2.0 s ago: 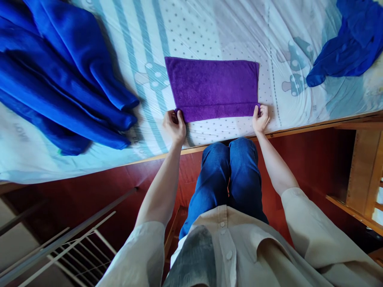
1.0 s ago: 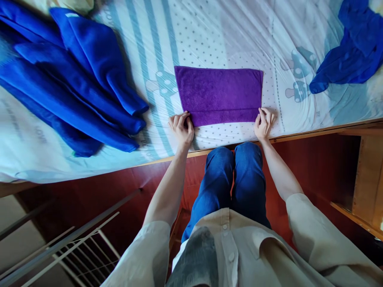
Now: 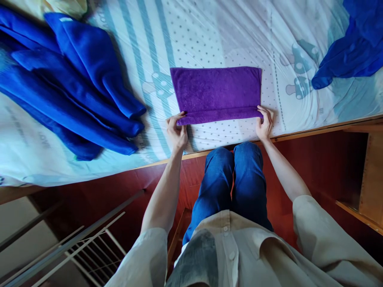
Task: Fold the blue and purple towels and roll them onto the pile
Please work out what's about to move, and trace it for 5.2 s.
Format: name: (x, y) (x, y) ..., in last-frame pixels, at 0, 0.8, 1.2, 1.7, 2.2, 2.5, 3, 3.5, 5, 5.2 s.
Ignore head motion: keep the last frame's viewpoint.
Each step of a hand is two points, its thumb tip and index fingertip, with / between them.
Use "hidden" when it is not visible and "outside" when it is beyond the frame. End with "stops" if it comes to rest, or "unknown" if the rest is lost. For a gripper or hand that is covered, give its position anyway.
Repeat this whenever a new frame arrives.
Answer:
purple towel: (218, 95) (219, 106) (218, 106) (219, 107) (220, 110) stops
left hand: (185, 118)/(186, 116) (179, 118)/(181, 123) (179, 118)/(181, 123) (177, 118)/(179, 123) (178, 119)/(180, 125) (179, 119)/(181, 125) (181, 120)/(180, 121) (186, 122)/(188, 119) (188, 127)/(189, 115) (187, 127)/(188, 117)
right hand: (257, 114)/(255, 110) (258, 113)/(257, 116) (259, 110)/(257, 113) (261, 112)/(259, 113) (259, 113)/(257, 118) (258, 112)/(257, 118) (258, 112)/(258, 115) (260, 112)/(258, 110) (256, 121)/(252, 110) (257, 119)/(253, 110)

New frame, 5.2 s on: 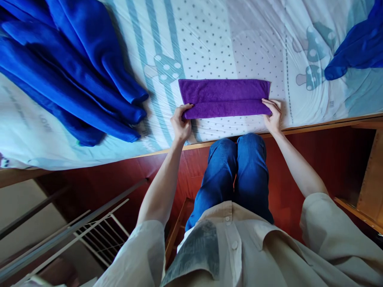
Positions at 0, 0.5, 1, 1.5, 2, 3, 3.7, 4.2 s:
purple towel: (226, 99) (225, 111) (226, 112) (226, 111) (224, 110) (227, 112) (225, 113) (132, 89)
left hand: (190, 116)/(191, 106) (186, 112)/(185, 113) (184, 107)/(185, 110) (183, 108)/(182, 107) (214, 121)/(210, 102) (210, 151)/(216, 148) (210, 146)/(214, 137) (194, 113)/(185, 105)
right hand: (263, 111)/(259, 101) (261, 106)/(265, 111) (260, 105)/(265, 115) (263, 108)/(265, 109) (252, 118)/(253, 100) (210, 120)/(200, 99) (201, 114)/(194, 97) (87, 88)/(91, 55)

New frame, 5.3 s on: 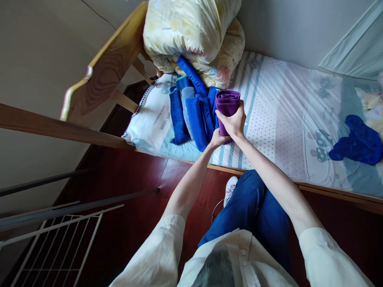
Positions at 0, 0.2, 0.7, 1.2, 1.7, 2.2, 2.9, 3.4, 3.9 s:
purple towel: (227, 109) (226, 109) (226, 109) (218, 104) (220, 110) (222, 114) stops
long blue towel: (351, 148) (351, 148) (351, 148) (351, 148) (351, 148) (351, 148) (356, 150) (351, 174) (346, 236)
left hand: (231, 136)/(226, 132) (231, 136)/(226, 133) (231, 136)/(226, 132) (229, 134)/(221, 119) (232, 138)/(231, 129) (247, 165)/(251, 161) (245, 165)/(249, 163) (253, 184)/(258, 177) (272, 252)/(286, 250)
right hand: (215, 108)/(228, 100) (216, 109)/(228, 100) (214, 110)/(226, 98) (228, 141)/(242, 122) (261, 166)/(262, 158) (314, 165)/(318, 161) (324, 156)/(324, 153) (308, 200)/(302, 197) (282, 267)/(275, 261)

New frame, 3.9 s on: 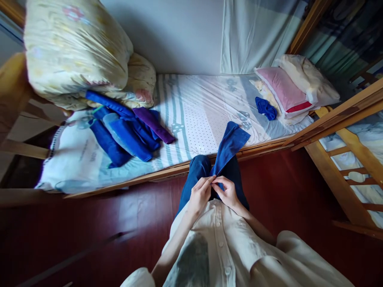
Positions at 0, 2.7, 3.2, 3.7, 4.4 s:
long blue towel: (229, 145) (150, 194) (173, 157) (203, 147) (216, 105)
right hand: (212, 184)/(210, 185) (270, 177)/(270, 179) (291, 145)/(291, 146) (298, 136)/(294, 136) (272, 101)/(268, 98)

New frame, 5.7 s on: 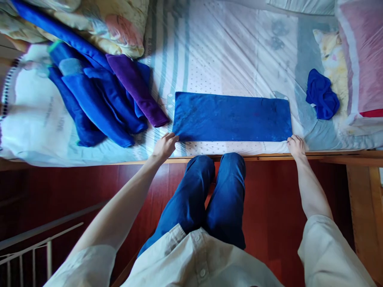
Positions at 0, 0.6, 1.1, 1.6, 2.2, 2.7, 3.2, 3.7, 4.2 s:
left hand: (174, 140)/(179, 142) (192, 137)/(197, 133) (212, 137)/(214, 127) (212, 138)/(214, 127) (212, 138)/(214, 127) (212, 137)/(215, 127) (212, 137)/(214, 128) (202, 134)/(204, 126) (210, 131)/(213, 122)
right hand: (289, 142)/(285, 142) (276, 136)/(273, 135) (210, 128)/(203, 120) (237, 128)/(233, 121) (280, 129)/(281, 123) (264, 123)/(271, 116) (228, 131)/(231, 121) stops

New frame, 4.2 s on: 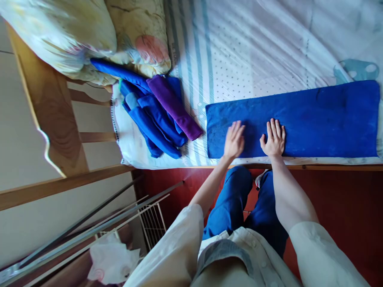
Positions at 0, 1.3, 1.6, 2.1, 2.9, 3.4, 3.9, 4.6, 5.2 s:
left hand: (242, 137)/(245, 126) (244, 130)/(244, 118) (245, 131)/(245, 118) (246, 132)/(246, 117) (246, 132)/(246, 117) (246, 132)/(245, 117) (246, 131)/(245, 116) (262, 155)/(271, 158) (274, 101)/(279, 92)
right hand: (263, 136)/(265, 122) (263, 136)/(265, 122) (264, 135)/(266, 122) (281, 120)/(288, 108) (348, 91)/(366, 84) (348, 127)/(354, 113) (341, 131)/(350, 118) (267, 158)/(268, 158) (270, 154)/(269, 152)

